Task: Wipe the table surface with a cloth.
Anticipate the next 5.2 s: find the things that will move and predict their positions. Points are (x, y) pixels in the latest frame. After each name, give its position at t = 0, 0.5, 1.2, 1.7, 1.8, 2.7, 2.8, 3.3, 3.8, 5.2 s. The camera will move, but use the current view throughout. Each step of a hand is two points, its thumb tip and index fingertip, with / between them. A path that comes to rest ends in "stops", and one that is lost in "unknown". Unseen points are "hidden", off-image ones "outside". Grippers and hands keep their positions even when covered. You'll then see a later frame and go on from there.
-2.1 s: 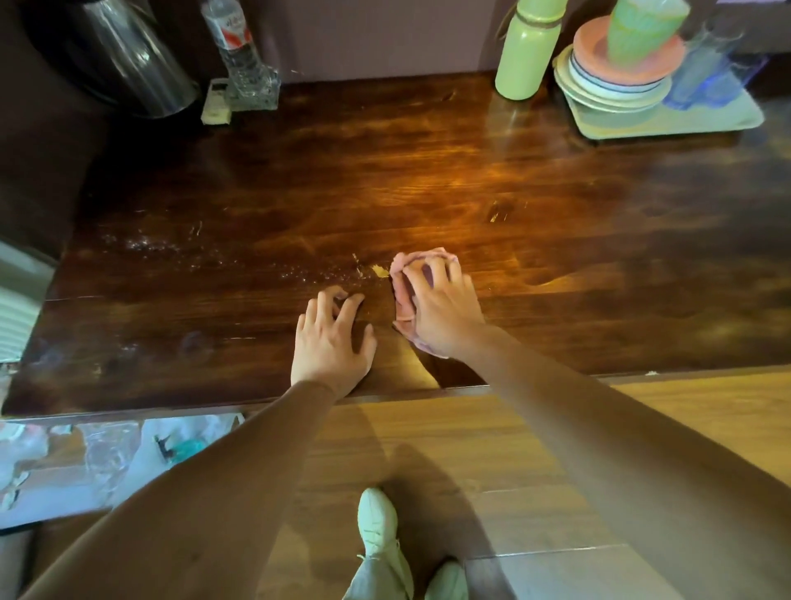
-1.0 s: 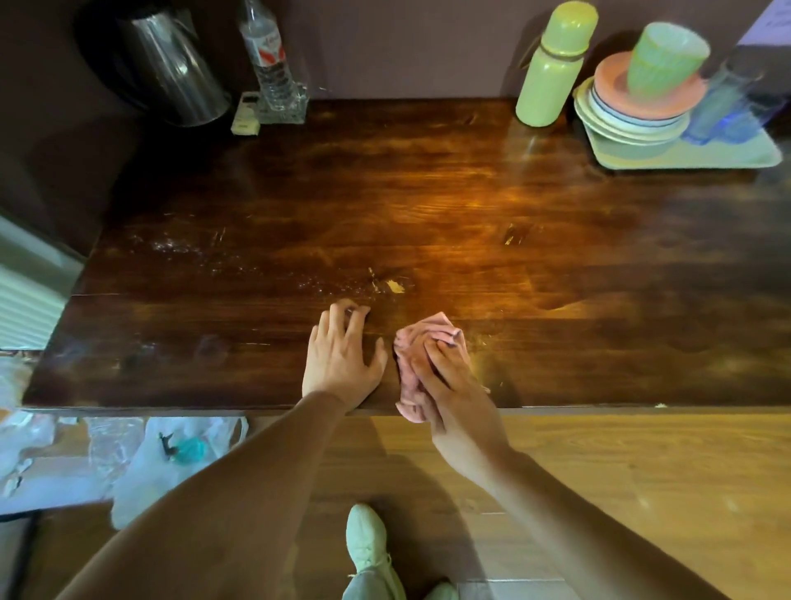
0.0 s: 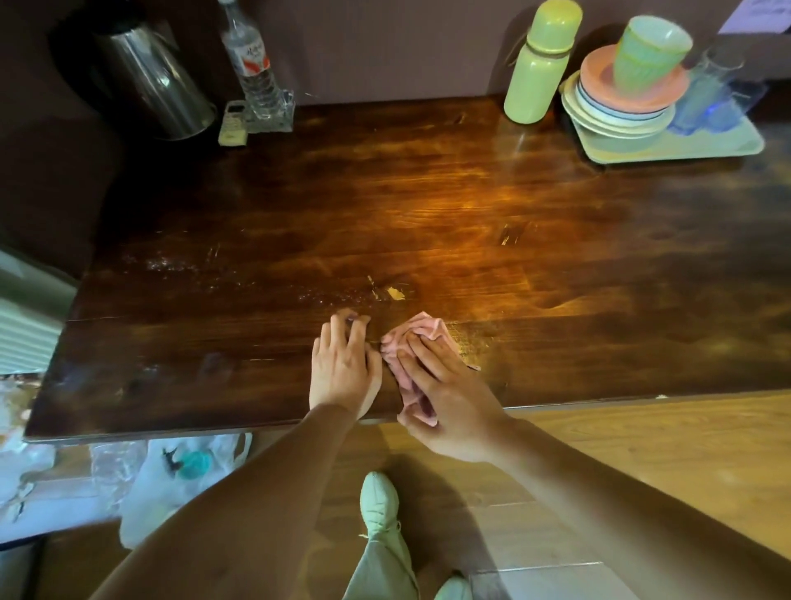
pink cloth: (419, 353) (412, 282) (414, 248) (409, 235) (405, 212) (397, 198) (398, 204) (391, 123) (391, 126) (386, 146)
left hand: (364, 348)/(363, 326) (364, 347)/(362, 323) (350, 262)/(352, 233) (359, 232)/(359, 218) (358, 228)/(357, 216) (358, 196)/(357, 181) (353, 184)/(350, 167) (351, 172)/(346, 158) (347, 172)/(342, 159) (343, 175)/(343, 157)
right hand: (402, 406)/(405, 346) (390, 319)/(398, 264) (394, 279)/(400, 231) (391, 260)/(389, 225) (390, 238)/(389, 204) (391, 229)/(381, 192) (393, 235)/(381, 202) (380, 141)/(379, 113) (375, 153)/(377, 121) (369, 175)/(373, 141)

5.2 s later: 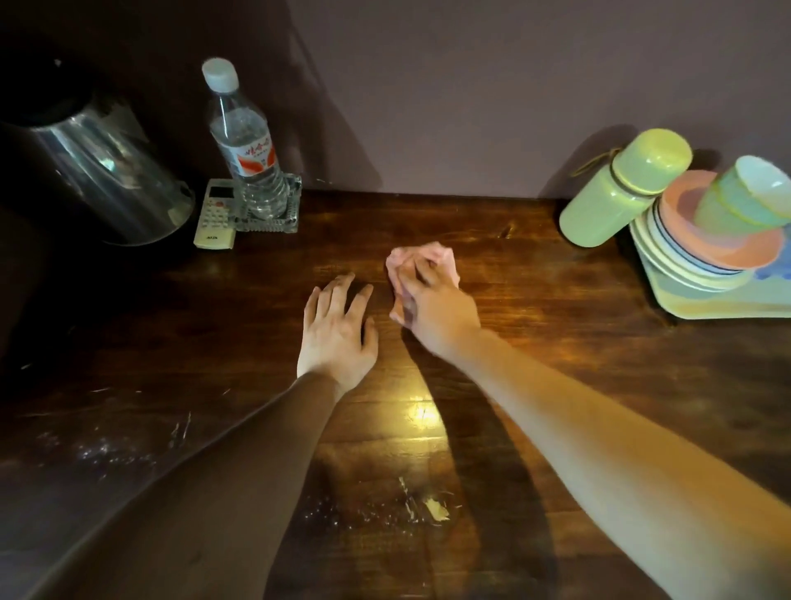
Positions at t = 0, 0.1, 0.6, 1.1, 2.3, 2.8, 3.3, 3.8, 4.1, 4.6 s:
pink cloth: (421, 276) (419, 251) (426, 325) (432, 370) (430, 383) (437, 583) (438, 589) (438, 550) outside outside
left hand: (367, 319)/(365, 286) (367, 320)/(364, 288) (374, 327)/(364, 294) (378, 327)/(373, 297) (369, 414)/(372, 371) outside/(369, 560) outside/(345, 564) outside/(345, 566) outside/(332, 575) outside/(329, 582)
right hand: (397, 313)/(404, 265) (398, 281)/(402, 242) (405, 361)/(403, 325) (418, 398)/(412, 349) (410, 417)/(410, 367) outside/(410, 583) outside/(415, 579) outside/(418, 541) outside outside/(397, 588)

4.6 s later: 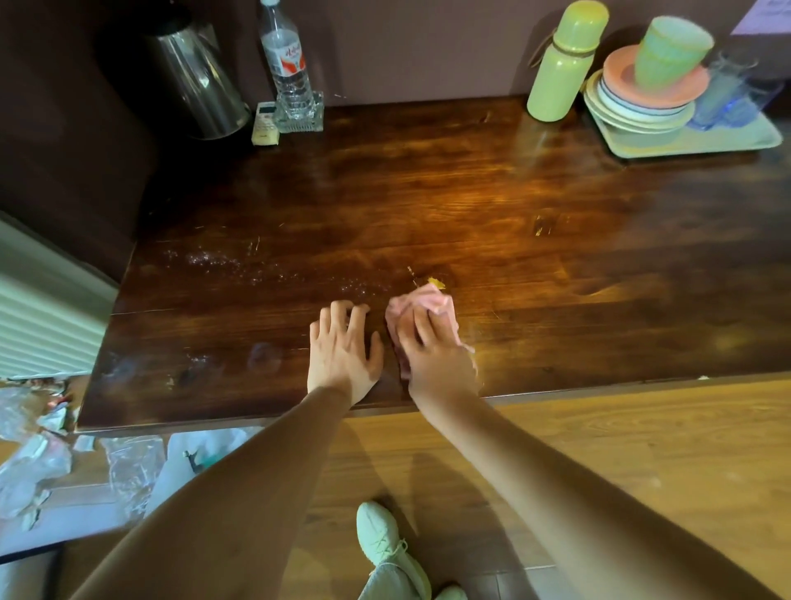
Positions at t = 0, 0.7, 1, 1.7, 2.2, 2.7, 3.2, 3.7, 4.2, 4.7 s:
pink cloth: (421, 324) (415, 316) (409, 282) (403, 241) (401, 253) (399, 241) (396, 188) (399, 174) (396, 183) (385, 131)
left hand: (372, 337)/(362, 317) (370, 336)/(362, 316) (371, 335)/(365, 320) (353, 283)/(356, 255) (353, 237)/(361, 218) (368, 204)/(367, 186) (368, 205)/(367, 188) (352, 175)/(357, 163) (350, 171)/(348, 154) (351, 175)/(348, 155)
right hand: (408, 362)/(408, 312) (400, 353)/(398, 310) (391, 310)/(393, 271) (384, 275)/(390, 228) (383, 290)/(382, 238) (387, 275)/(383, 232) (376, 216)/(382, 175) (377, 199)/(386, 157) (376, 212)/(381, 167) (373, 155)/(372, 123)

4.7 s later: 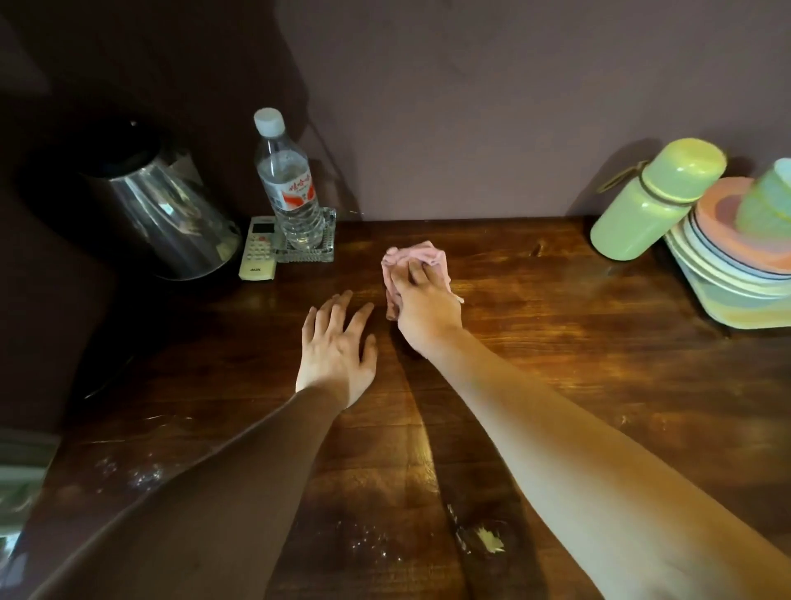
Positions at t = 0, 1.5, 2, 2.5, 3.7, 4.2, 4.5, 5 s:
pink cloth: (415, 275) (412, 285) (413, 315) (408, 325) (419, 492) (422, 594) (420, 509) outside
left hand: (369, 337)/(365, 304) (368, 337)/(363, 303) (366, 342)/(364, 317) (365, 378)/(362, 345) (333, 524)/(356, 470) outside/(334, 580) outside/(336, 581) outside/(335, 589)
right hand: (398, 305)/(399, 262) (403, 321)/(396, 278) (400, 346)/(397, 301) (392, 358)/(389, 312) (395, 543)/(396, 465) outside/(399, 574) (389, 556)/(394, 484) outside

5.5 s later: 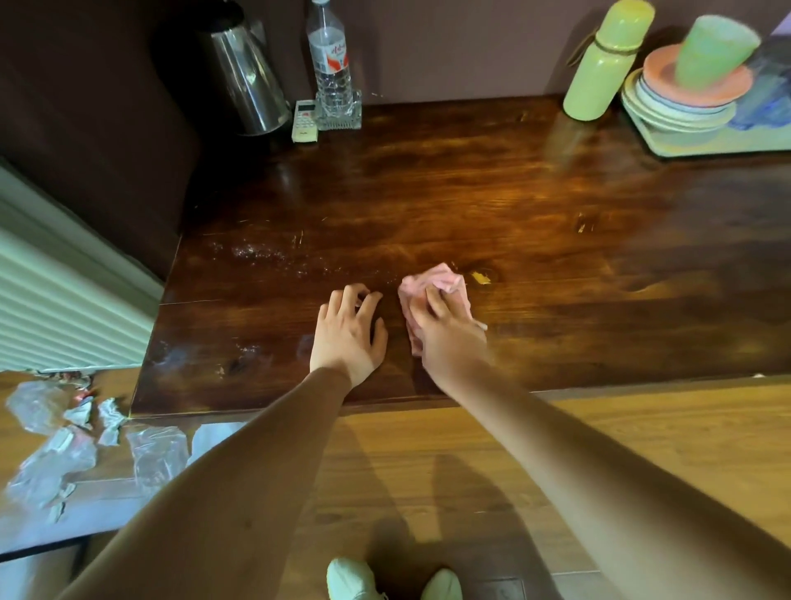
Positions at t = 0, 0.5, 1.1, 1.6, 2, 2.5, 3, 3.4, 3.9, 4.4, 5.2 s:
pink cloth: (434, 303) (431, 287) (416, 278) (414, 317) (412, 290) (407, 262) (409, 260) (409, 249) (401, 194) (402, 193) (397, 149)
left hand: (377, 321)/(374, 298) (373, 321)/(370, 299) (368, 321)/(368, 298) (367, 319)/(365, 295) (371, 321)/(367, 300) (364, 300)/(363, 274) (376, 267)/(374, 236) (365, 239)/(375, 219) (357, 223)/(370, 207) (365, 187)/(368, 170) (364, 172)/(364, 155)
right hand: (422, 345)/(419, 294) (419, 327)/(414, 278) (397, 308)/(402, 264) (391, 356)/(395, 305) (396, 322)/(396, 276) (383, 291)/(394, 247) (388, 287)/(390, 237) (392, 284)/(395, 234) (380, 220)/(388, 180) (382, 222)/(388, 181) (376, 172)/(383, 134)

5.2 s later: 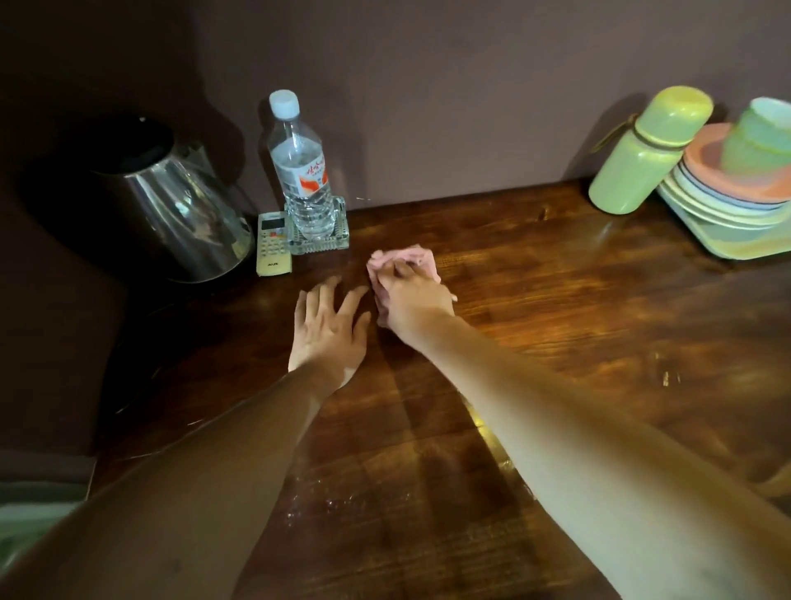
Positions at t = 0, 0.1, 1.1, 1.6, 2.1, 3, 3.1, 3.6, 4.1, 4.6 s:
pink cloth: (403, 280) (398, 261) (397, 261) (383, 223) (397, 312) (404, 349) (405, 353) (413, 425) (441, 577) (427, 548)
left hand: (362, 316)/(359, 288) (363, 313)/(358, 283) (364, 310)/(356, 280) (363, 311)/(353, 282) (363, 333)/(353, 296) (367, 394)/(363, 347) (364, 398)/(365, 355) (355, 484)/(365, 441) outside/(378, 565) outside
right hand: (378, 313)/(382, 259) (378, 292)/(380, 243) (392, 297)/(383, 255) (376, 255)/(368, 217) (380, 347)/(376, 291) (380, 394)/(385, 327) (383, 396)/(382, 334) (392, 468)/(388, 393) outside/(409, 552) outside/(406, 533)

